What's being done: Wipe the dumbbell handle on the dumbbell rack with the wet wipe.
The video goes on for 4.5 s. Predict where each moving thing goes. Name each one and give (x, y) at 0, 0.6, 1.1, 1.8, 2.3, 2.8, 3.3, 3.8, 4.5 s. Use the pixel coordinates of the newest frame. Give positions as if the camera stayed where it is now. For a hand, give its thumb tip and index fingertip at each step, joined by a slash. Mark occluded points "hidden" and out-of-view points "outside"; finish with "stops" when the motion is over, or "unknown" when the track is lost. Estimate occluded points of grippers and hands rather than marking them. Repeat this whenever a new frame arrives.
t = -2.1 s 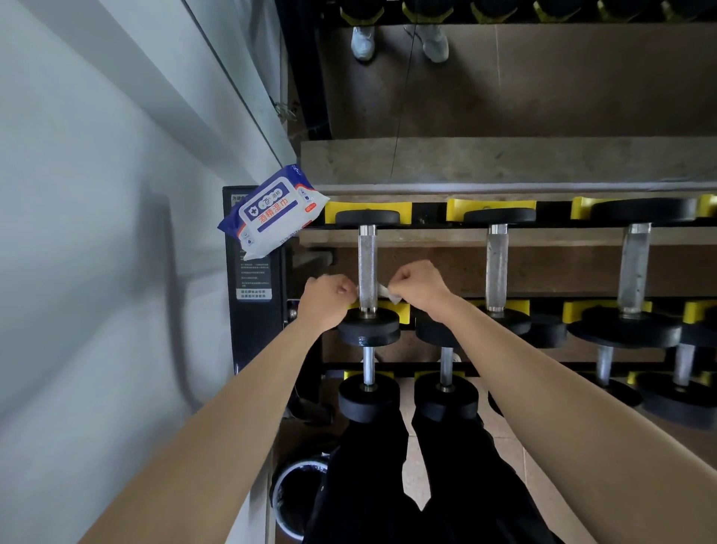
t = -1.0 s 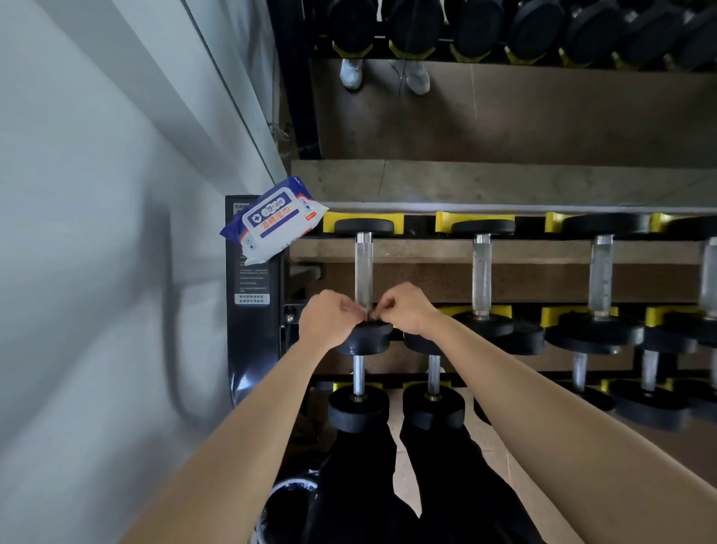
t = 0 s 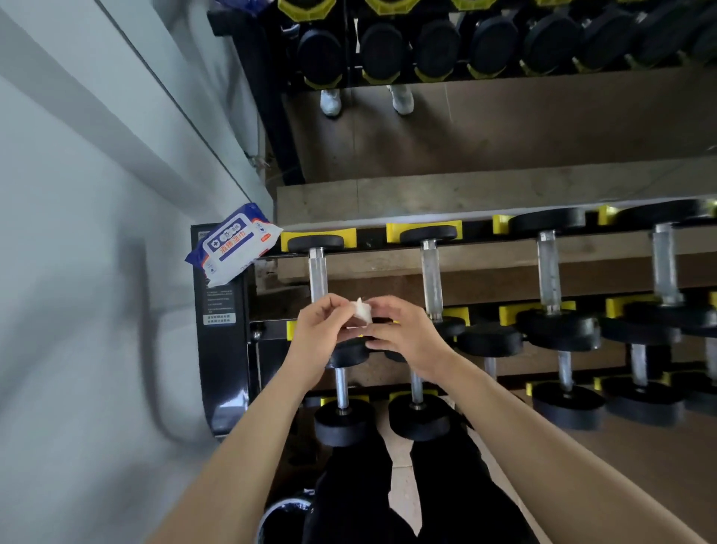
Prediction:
white wet wipe: (362, 311) (463, 293) (427, 258) (453, 252) (450, 284) (435, 248) (422, 249) (434, 247) (439, 248)
left hand: (350, 309)/(356, 317) (462, 300)/(462, 298) (423, 260)/(423, 256) (426, 291)/(429, 282) (446, 295)/(440, 279) (426, 251)/(421, 254) (406, 244)/(407, 251) (425, 242)/(424, 252) (423, 247)/(423, 253)
right hand: (366, 331)/(362, 308) (466, 309)/(466, 301) (447, 296)/(445, 277) (455, 253)/(453, 248) (454, 292)/(453, 283) (448, 246)/(449, 248) (434, 246)/(436, 247) (442, 249)/(444, 246) (454, 244)/(454, 247)

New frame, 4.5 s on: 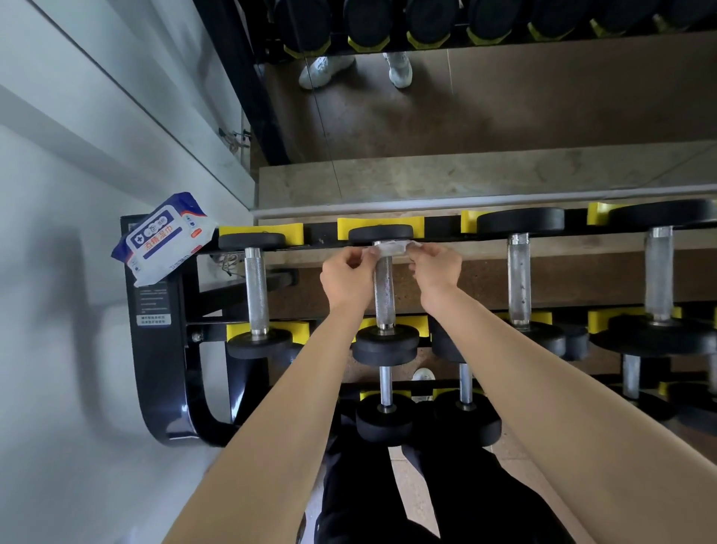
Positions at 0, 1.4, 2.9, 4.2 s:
white wet wipe: (392, 248) (390, 324) (393, 249) (367, 277)
left hand: (371, 247)/(372, 254) (371, 325)/(368, 325) (368, 255)/(377, 256) (350, 287)/(360, 286)
right hand: (410, 244)/(412, 246) (409, 323)/(410, 323) (392, 247)/(387, 244) (399, 277)/(398, 276)

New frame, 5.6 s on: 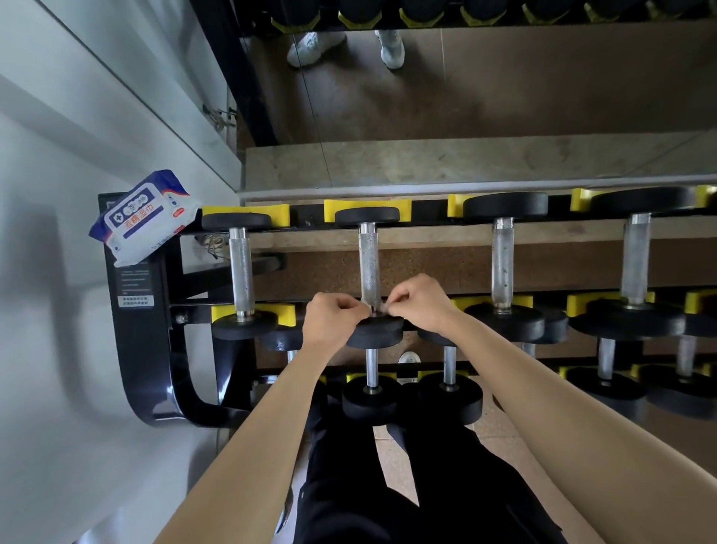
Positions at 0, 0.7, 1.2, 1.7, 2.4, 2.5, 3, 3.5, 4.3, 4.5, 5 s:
white wet wipe: (379, 310) (373, 311) (403, 312) (497, 306) (496, 235) (499, 244) (515, 242) (512, 279) (513, 290) (520, 286) (528, 250)
left hand: (365, 310)/(367, 316) (358, 313)/(363, 318) (391, 316)/(400, 322) (493, 317)/(491, 303) (499, 239)/(492, 237) (499, 245)/(495, 244) (513, 248)/(512, 245) (505, 290)/(511, 283) (506, 304)/(503, 279) (511, 309)/(513, 276) (533, 269)/(518, 269)
right hand: (390, 310)/(385, 312) (381, 305)/(381, 312) (405, 315)/(399, 292) (495, 311)/(502, 300) (508, 288)/(509, 265) (510, 289)/(512, 267) (510, 289)/(510, 269) (517, 292)/(512, 272) (514, 300)/(520, 301) (521, 296)/(523, 293) (529, 254)/(526, 253)

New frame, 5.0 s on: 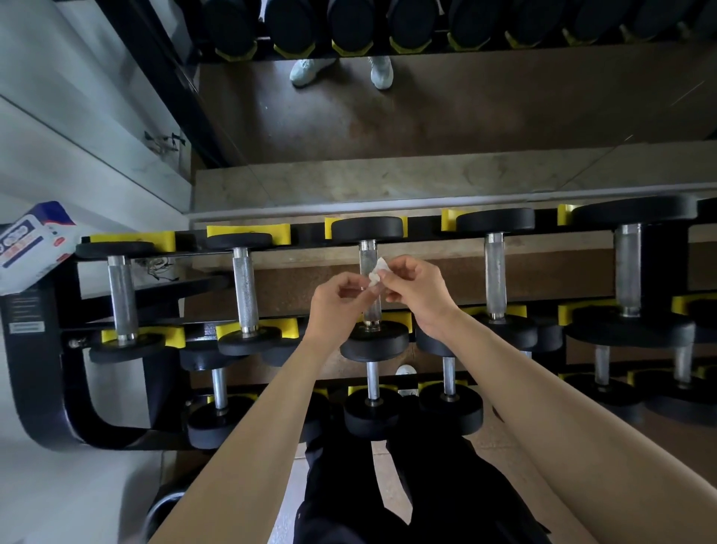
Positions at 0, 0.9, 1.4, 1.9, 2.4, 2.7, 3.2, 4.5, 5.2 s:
white wet wipe: (379, 270) (366, 245) (360, 256) (367, 251) (356, 288) (378, 317) (360, 323) (387, 305) (383, 248)
left hand: (379, 288)/(372, 288) (334, 250)/(337, 250) (331, 266)/(329, 270) (345, 252)/(342, 254) (318, 287)/(320, 289) (338, 317)/(329, 324) (314, 316)/(312, 313) (393, 296)/(385, 243) (356, 262)/(368, 262)
right hand: (379, 274)/(380, 273) (410, 238)/(409, 240) (393, 251)/(400, 248) (402, 249)/(404, 249) (404, 288)/(406, 287) (420, 309)/(420, 310) (398, 322)/(399, 318) (393, 296)/(376, 273) (381, 258)/(382, 247)

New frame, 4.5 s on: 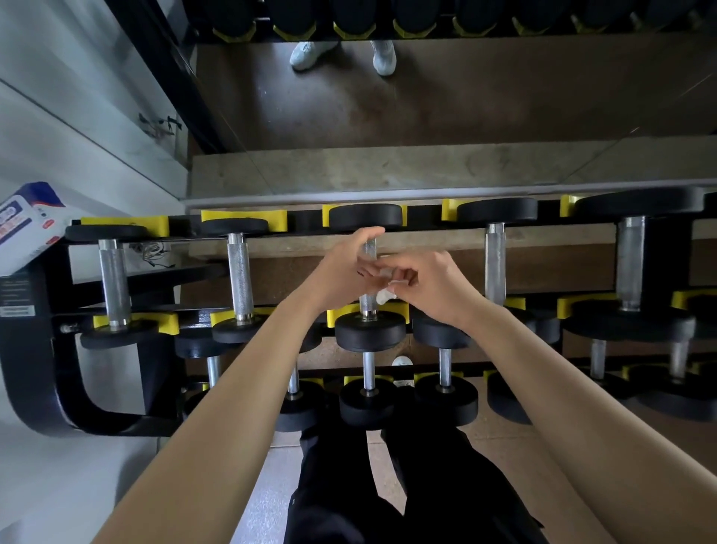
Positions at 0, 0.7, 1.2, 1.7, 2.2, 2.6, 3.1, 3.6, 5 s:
white wet wipe: (384, 295) (381, 237) (385, 237) (384, 241) (351, 263) (379, 271) (354, 282) (355, 306) (359, 310)
left hand: (390, 286)/(384, 232) (354, 251)/(366, 252) (354, 242)/(361, 239) (351, 239)/(360, 241) (333, 265)/(340, 267) (351, 272)/(359, 269) (348, 286)/(350, 290) (339, 313)/(343, 320) (352, 316)/(356, 318)
right hand: (391, 286)/(374, 262) (379, 247)/(380, 236) (394, 239)/(400, 234) (390, 238)/(387, 234) (385, 264)/(382, 258) (379, 267)/(368, 266) (382, 295)/(378, 287) (381, 312)/(381, 312) (385, 306)/(384, 312)

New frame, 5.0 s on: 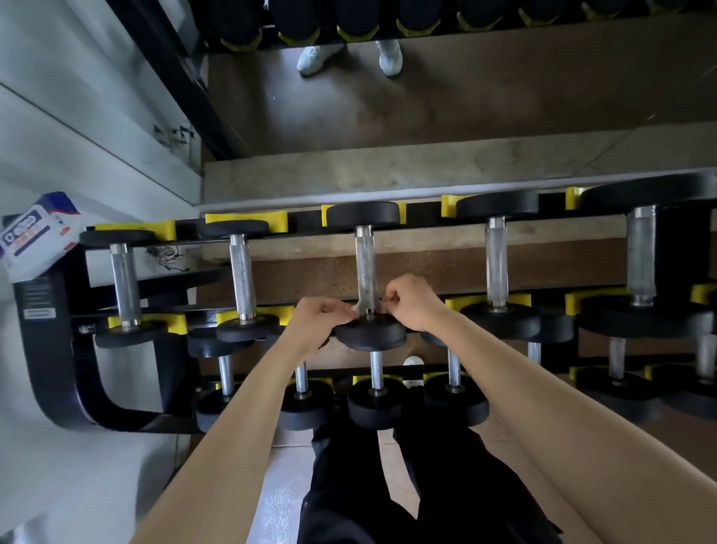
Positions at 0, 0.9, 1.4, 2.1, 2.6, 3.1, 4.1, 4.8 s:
white wet wipe: (358, 308) (490, 337) (529, 292) (494, 252) (506, 240) (521, 277) (511, 260) (506, 256)
left hand: (351, 314)/(355, 316) (486, 351)/(486, 331) (527, 291)/(527, 278) (495, 243)/(491, 241) (504, 246)/(501, 243) (507, 273)/(504, 271) (496, 298)/(490, 272) (523, 269)/(517, 238)
right hand: (385, 304)/(384, 310) (500, 341)/(497, 327) (539, 285)/(540, 278) (499, 281)/(504, 253) (502, 283)/(503, 263) (510, 283)/(505, 265) (510, 271)/(507, 264) (518, 257)/(518, 244)

